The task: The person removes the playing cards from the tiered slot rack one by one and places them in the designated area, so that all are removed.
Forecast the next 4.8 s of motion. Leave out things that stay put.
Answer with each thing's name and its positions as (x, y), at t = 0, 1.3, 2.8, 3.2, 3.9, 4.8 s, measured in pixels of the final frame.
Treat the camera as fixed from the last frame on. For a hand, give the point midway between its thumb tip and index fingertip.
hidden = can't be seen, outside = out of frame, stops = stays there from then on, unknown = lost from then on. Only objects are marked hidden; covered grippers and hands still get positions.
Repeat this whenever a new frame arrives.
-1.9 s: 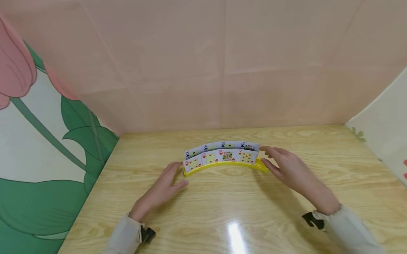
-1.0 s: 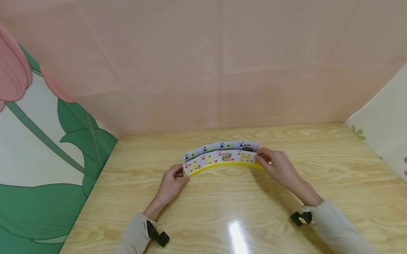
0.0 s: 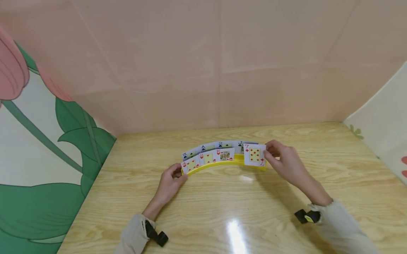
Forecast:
seven of diamonds playing card: (254, 155) (271, 136) (268, 141) stops
right hand: (272, 151) (288, 135) (278, 143) (277, 146) (277, 146) (275, 141)

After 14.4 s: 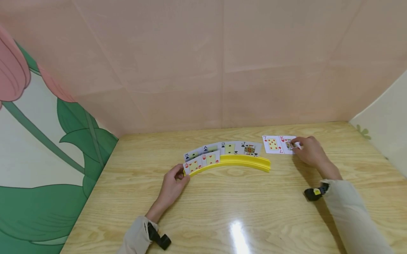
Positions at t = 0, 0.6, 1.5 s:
right hand: (300, 146) (298, 145) (289, 133)

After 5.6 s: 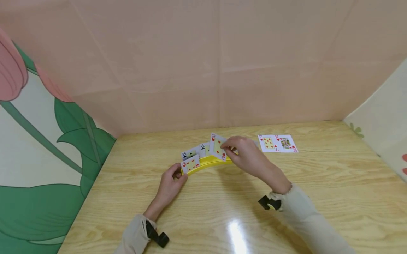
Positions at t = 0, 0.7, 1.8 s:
two of hearts playing card: (219, 147) (221, 144) (234, 141)
right hand: (230, 150) (231, 145) (247, 142)

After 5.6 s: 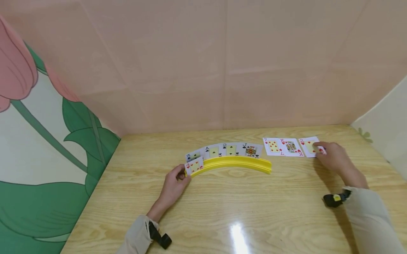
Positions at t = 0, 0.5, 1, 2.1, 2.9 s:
right hand: (323, 149) (321, 149) (321, 150) (320, 148) (307, 134)

